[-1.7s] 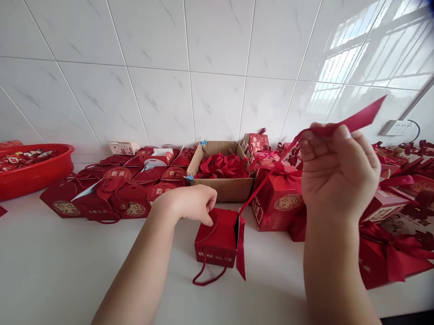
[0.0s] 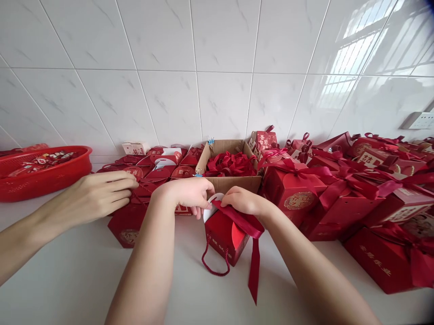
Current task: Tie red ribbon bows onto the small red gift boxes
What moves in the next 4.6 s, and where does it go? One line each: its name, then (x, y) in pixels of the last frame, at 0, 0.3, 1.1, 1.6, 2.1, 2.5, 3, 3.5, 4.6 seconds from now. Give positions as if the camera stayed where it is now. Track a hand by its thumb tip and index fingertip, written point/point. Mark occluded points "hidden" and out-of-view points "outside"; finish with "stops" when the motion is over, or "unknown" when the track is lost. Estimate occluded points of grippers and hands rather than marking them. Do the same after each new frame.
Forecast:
small red gift box with cord handle: (227, 235) (227, 235) (227, 231) (224, 231) (211, 228) (209, 227) (220, 232) (226, 232) (236, 237)
red satin ribbon: (247, 223) (246, 222) (237, 213) (211, 195) (202, 202) (200, 200) (207, 194) (212, 191) (255, 183)
left hand: (210, 208)/(215, 207) (210, 208)/(213, 209) (187, 145)/(189, 148) (149, 137)/(155, 134) (146, 137)/(153, 140) (167, 142)/(167, 143) (193, 145)/(197, 151) (200, 145)/(204, 151) (217, 145)/(214, 148)
right hand: (223, 205)/(233, 207) (221, 204)/(229, 208) (231, 189)/(240, 198) (242, 230)/(257, 221) (249, 218)/(252, 220) (236, 186)/(255, 198) (246, 165)/(250, 181) (258, 158)/(257, 173) (266, 157)/(272, 164)

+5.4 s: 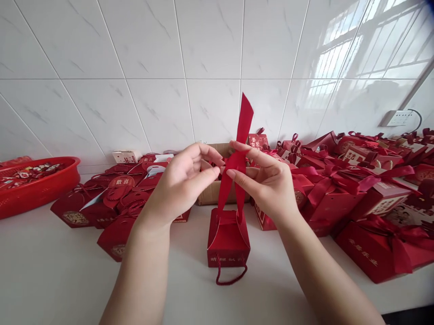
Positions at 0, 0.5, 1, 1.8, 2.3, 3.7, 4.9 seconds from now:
red satin ribbon: (237, 167) (249, 186) (209, 186) (244, 186) (245, 184) (249, 183) (250, 184)
left hand: (221, 166)/(224, 162) (222, 184)/(204, 198) (212, 174)/(203, 189) (215, 167)/(216, 176) (206, 154)/(205, 157) (205, 151)/(203, 156) (210, 152)/(208, 155)
right hand: (231, 174)/(232, 143) (248, 160)/(242, 152) (243, 166)/(238, 154) (252, 155)/(246, 158) (252, 156)/(250, 156) (259, 152)/(258, 154) (260, 152)/(259, 157)

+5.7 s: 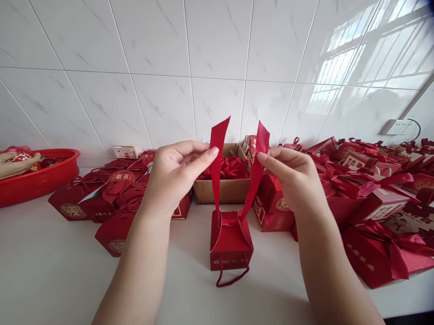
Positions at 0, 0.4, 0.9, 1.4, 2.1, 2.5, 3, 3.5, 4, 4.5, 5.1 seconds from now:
red satin ribbon: (254, 183) (253, 183) (253, 184) (253, 184) (237, 163) (238, 162) (240, 164) (238, 176) (239, 169) (237, 181) (232, 185)
left hand: (219, 153)/(218, 155) (217, 150)/(214, 154) (216, 152)/(213, 153) (218, 152)/(215, 155) (239, 164)/(241, 169) (239, 166)/(233, 167) (243, 168)/(242, 166) (239, 160)/(235, 159) (250, 179)/(247, 169) (236, 172)/(238, 179) (243, 171)/(221, 189)
right hand: (261, 156)/(260, 162) (262, 155)/(262, 162) (263, 156)/(262, 162) (264, 155)/(264, 160) (247, 164)/(241, 165) (246, 166)/(242, 168) (246, 165)/(242, 172) (248, 161)/(243, 169) (246, 163)/(244, 171) (247, 181)/(240, 185) (247, 184)/(241, 189)

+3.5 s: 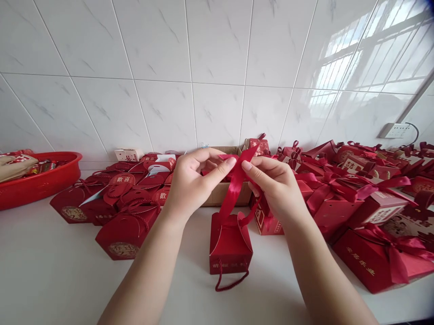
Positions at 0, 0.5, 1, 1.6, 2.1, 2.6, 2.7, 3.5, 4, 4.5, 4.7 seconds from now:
red satin ribbon: (237, 179) (238, 172) (236, 183) (231, 187) (235, 176) (236, 186) (236, 190) (230, 225) (229, 228) stops
left hand: (238, 163)/(234, 162) (248, 182)/(245, 172) (235, 175)/(237, 182) (241, 174)/(221, 192) (229, 176)/(221, 194) (199, 198)/(202, 174) (188, 205)/(196, 179) (145, 253)/(157, 225) (142, 275)/(150, 246) (157, 281)/(150, 286) (189, 255)/(189, 253)
right hand: (246, 164)/(241, 172) (244, 166)/(242, 174) (245, 184)/(239, 188) (246, 186)/(240, 191) (246, 172)/(241, 177) (262, 186)/(259, 187) (269, 190)/(266, 190) (302, 233)/(299, 232) (300, 241)/(298, 243) (311, 243)/(312, 251) (285, 250)/(285, 251)

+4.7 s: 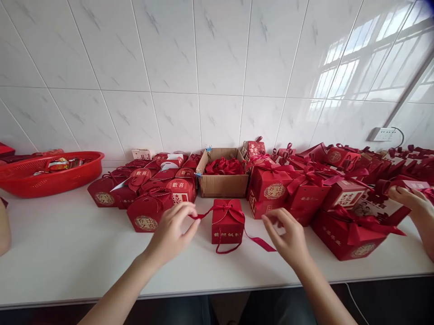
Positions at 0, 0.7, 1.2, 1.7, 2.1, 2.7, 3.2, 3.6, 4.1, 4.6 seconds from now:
red satin ribbon: (227, 209) (228, 212) (228, 212) (229, 214) (229, 216) (239, 214) (239, 213) (239, 216) (234, 210) (232, 211)
left hand: (197, 220)/(197, 220) (218, 211)/(219, 205) (219, 209)/(213, 209) unknown
right hand: (265, 217)/(267, 220) (239, 205)/(246, 220) (239, 210)/(247, 219) (243, 214)/(255, 224) (246, 216)/(258, 224) (252, 215)/(247, 217) (237, 208)/(234, 205) (232, 207)/(232, 207) (232, 206)/(232, 212) (232, 206)/(232, 211)

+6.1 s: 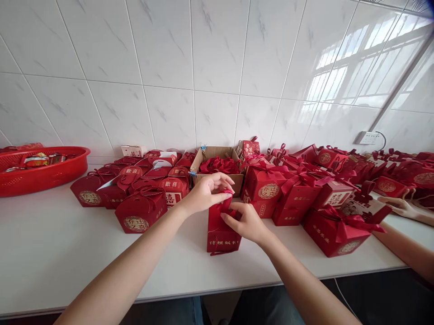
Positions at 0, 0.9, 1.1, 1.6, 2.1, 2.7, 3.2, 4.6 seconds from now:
small red gift box with cord handle: (223, 231) (223, 231) (223, 231) (223, 231) (223, 231) (222, 233) (220, 237) (220, 240)
red satin ribbon: (227, 202) (225, 207) (223, 207) (223, 209) (223, 210) (224, 208) (223, 223) (223, 231)
left hand: (232, 195)/(232, 186) (223, 204)/(221, 207) (225, 210)/(221, 210) (224, 209)/(222, 209) (223, 208)/(221, 210) (223, 213)/(222, 215) (221, 213)/(221, 214) (212, 207)/(217, 203)
right hand: (224, 215)/(227, 222) (226, 206)/(225, 213) (227, 207)/(226, 212) (229, 210)/(222, 207) (224, 211)/(223, 216) (222, 209)/(220, 216) (236, 218)/(233, 215) (229, 223)/(215, 225)

